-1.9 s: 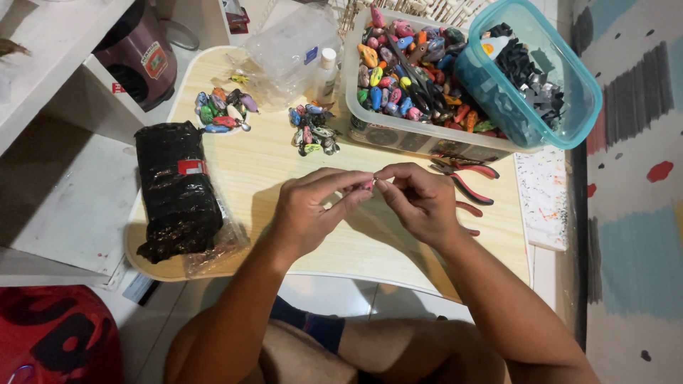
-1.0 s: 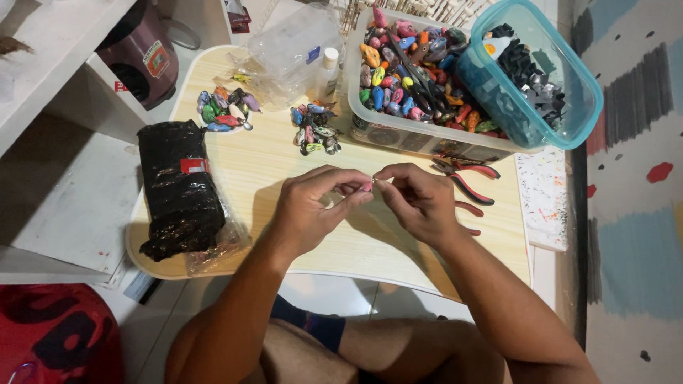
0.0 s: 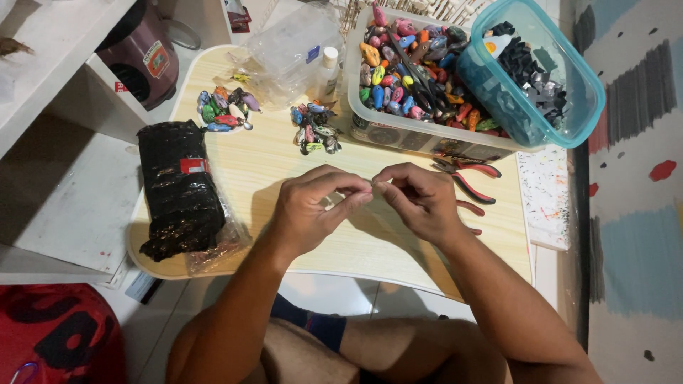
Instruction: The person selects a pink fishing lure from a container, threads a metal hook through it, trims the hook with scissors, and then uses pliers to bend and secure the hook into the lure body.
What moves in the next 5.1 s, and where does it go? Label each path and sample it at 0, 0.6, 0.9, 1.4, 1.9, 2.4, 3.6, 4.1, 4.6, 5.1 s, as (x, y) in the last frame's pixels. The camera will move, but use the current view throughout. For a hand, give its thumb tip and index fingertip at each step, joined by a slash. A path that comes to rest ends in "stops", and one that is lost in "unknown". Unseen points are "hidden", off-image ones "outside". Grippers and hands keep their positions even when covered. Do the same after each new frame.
pink fishing lure: (365, 190) (364, 185) (356, 180) (355, 188) (355, 185) (359, 176) (366, 192) (361, 191) (367, 184) (368, 183)
left hand: (366, 195)/(367, 187) (364, 186)/(365, 179) (359, 178)/(350, 172) (358, 187)/(345, 191) (356, 179)/(345, 185) (360, 177)/(341, 179) (360, 183)/(365, 178) (355, 181)/(355, 187) (361, 183)/(369, 174) (362, 189)/(369, 175)
right hand: (378, 185)/(377, 182) (380, 178)/(380, 172) (382, 172)/(381, 164) (424, 190)/(418, 181) (385, 167)/(381, 163) (375, 175)/(370, 166) (379, 187)/(375, 182) (369, 197)/(367, 184) (379, 191)/(378, 174) (381, 191)/(380, 175)

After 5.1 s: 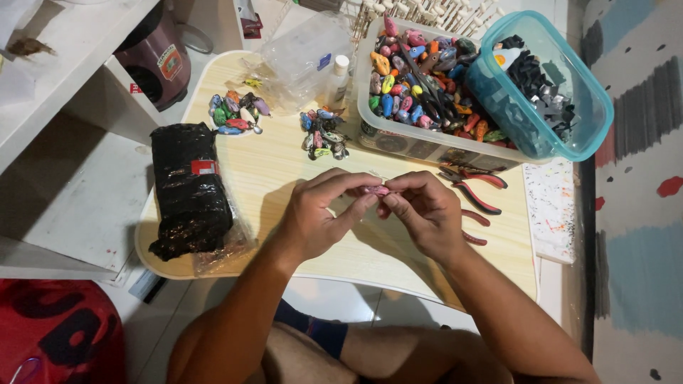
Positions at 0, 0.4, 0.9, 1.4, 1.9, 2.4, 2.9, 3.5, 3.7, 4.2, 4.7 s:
pink fishing lure: (377, 191) (377, 192) (377, 193) (375, 190) (375, 192) (368, 187) (369, 188) (368, 185) (366, 185) (368, 193) (368, 210)
red-handled long-nose pliers: (460, 219) (460, 219) (460, 219) (460, 219) (460, 219) (446, 213) (436, 209) (429, 210) (428, 194) (432, 205) (422, 230)
left hand: (372, 196)/(379, 183) (371, 195)/(377, 181) (371, 195)/(377, 184) (366, 187)/(373, 174) (367, 189)/(372, 178) (380, 206)/(369, 171) (377, 197)/(379, 173) (376, 198)/(379, 180) (375, 199)/(377, 180) (373, 206)/(375, 192) (379, 226)/(378, 209)
right hand: (389, 199)/(389, 183) (386, 199)/(388, 184) (384, 202)/(388, 187) (377, 208)/(390, 193) (374, 207)/(387, 197) (393, 212)/(395, 193) (449, 229)/(453, 199) (438, 218)/(433, 229) (439, 195)/(413, 201) (427, 220)/(408, 195) (414, 238)/(399, 231)

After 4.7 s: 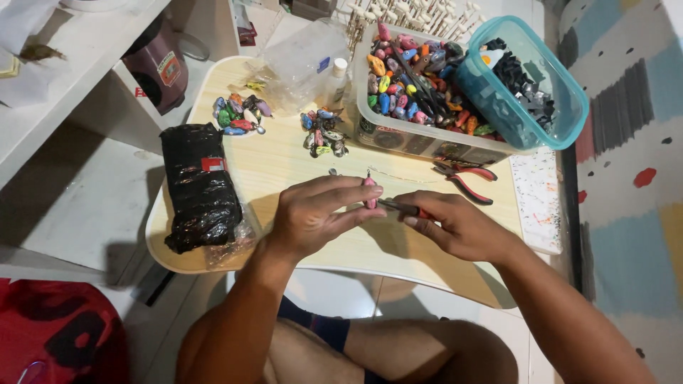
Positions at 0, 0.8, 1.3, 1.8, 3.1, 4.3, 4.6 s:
pink fishing lure: (369, 193) (383, 209) (394, 220) (373, 192) (395, 216) (388, 200) (384, 199)
red-handled long-nose pliers: (418, 212) (419, 218) (414, 211) (421, 199) (422, 212) (450, 209) (447, 211)
left hand: (379, 208)/(379, 192) (383, 231)/(389, 210) (393, 238)/(399, 226) (379, 211)/(384, 189) (396, 234)/(402, 214) (389, 217)/(394, 201) (384, 214)/(390, 197)
right hand: (411, 222)/(397, 216) (407, 228)/(399, 226) (394, 224)/(414, 214) (410, 212)/(413, 204) (400, 229)/(413, 218) (461, 215)/(453, 196) (453, 215)/(453, 200)

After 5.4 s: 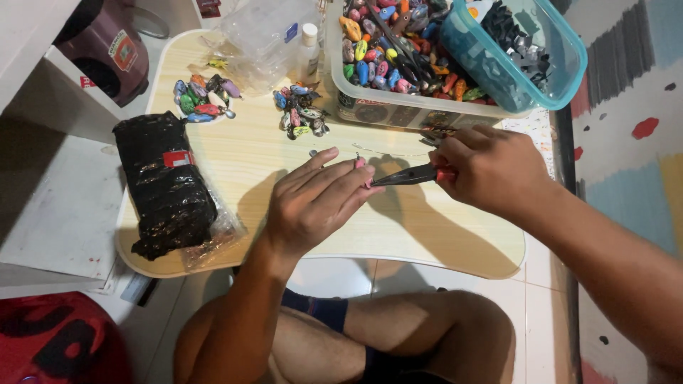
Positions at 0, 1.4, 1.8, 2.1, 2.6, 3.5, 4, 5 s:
pink fishing lure: (364, 174) (363, 178) (364, 181) (363, 182) (363, 181) (334, 147) (338, 153) (348, 157)
red-handled long-nose pliers: (435, 173) (427, 187) (426, 191) (425, 189) (424, 190) (393, 168) (382, 167) (384, 159)
left hand: (375, 182)/(371, 170) (374, 186)/(371, 173) (377, 190)/(371, 176) (379, 193)/(375, 175) (376, 190)/(374, 177) (329, 152)/(340, 132) (340, 160)/(345, 140) (345, 159)/(351, 141)
right hand: (437, 165)/(450, 157) (435, 196)/(432, 187) (433, 197)/(431, 186) (428, 192)/(433, 182) (428, 193)/(430, 188) (400, 184)/(397, 159) (386, 181)/(380, 154) (363, 167)/(361, 150)

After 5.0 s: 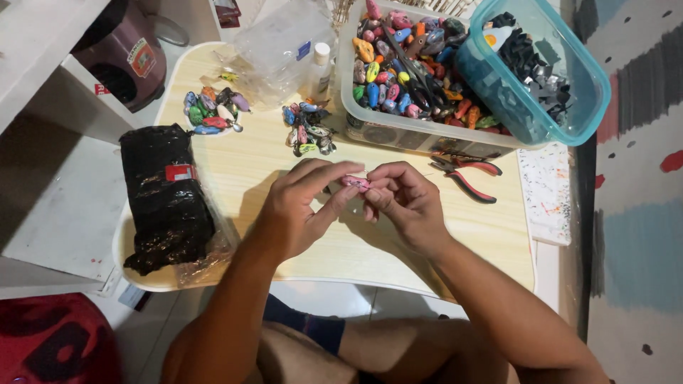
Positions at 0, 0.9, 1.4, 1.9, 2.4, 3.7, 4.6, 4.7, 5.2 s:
pink fishing lure: (356, 183) (354, 187) (355, 186) (358, 192) (356, 191) (346, 185) (343, 185) (342, 185) (344, 170)
red-handled long-nose pliers: (397, 185) (397, 185) (397, 185) (397, 185) (390, 189) (413, 188) (402, 198) (401, 197) (403, 191)
left hand: (353, 188)/(361, 171) (350, 188)/(358, 177) (351, 192)/(360, 175) (345, 188)/(359, 175) (365, 215)/(362, 176) (353, 202)/(353, 165) (354, 203)/(356, 168) (353, 202)/(355, 169) (348, 181)/(339, 163)
right hand: (371, 192)/(371, 175) (366, 198)/(369, 180) (366, 201)/(371, 183) (358, 208)/(372, 198) (396, 202)/(400, 179) (394, 205)/(391, 202) (406, 208)/(397, 193) (407, 208)/(399, 196) (408, 201)/(411, 190)

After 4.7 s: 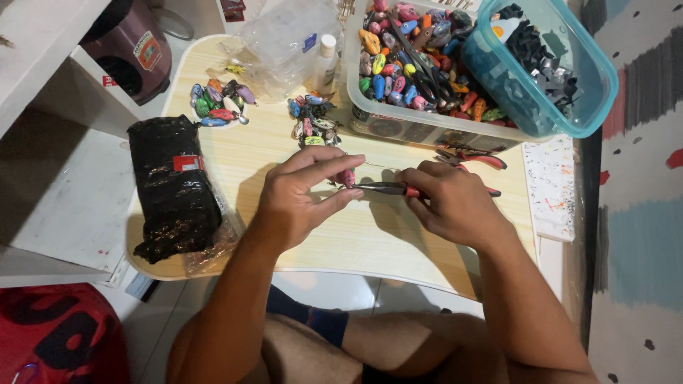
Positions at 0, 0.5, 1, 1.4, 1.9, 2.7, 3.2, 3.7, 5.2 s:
pink fishing lure: (348, 176) (349, 161) (350, 166) (351, 168) (345, 156) (381, 177) (381, 180) stops
red-handled long-nose pliers: (407, 190) (408, 183) (408, 186) (407, 186) (419, 176) (434, 178) (430, 177) (433, 180) (424, 194)
left hand: (358, 193)/(361, 159) (353, 172)/(344, 154) (352, 170)/(355, 163) (350, 169)/(355, 164) (342, 163)/(347, 154) (380, 191)/(374, 154) (381, 184)/(381, 175) (380, 183)/(380, 158) (365, 178)/(378, 167)
right hand: (412, 201)/(404, 188) (413, 194)/(416, 183) (415, 190)/(415, 178) (413, 187)/(411, 180) (412, 186)/(402, 161) (387, 185)/(390, 169) (386, 185)/(385, 175) (389, 186)/(391, 169) (374, 203)/(392, 191)

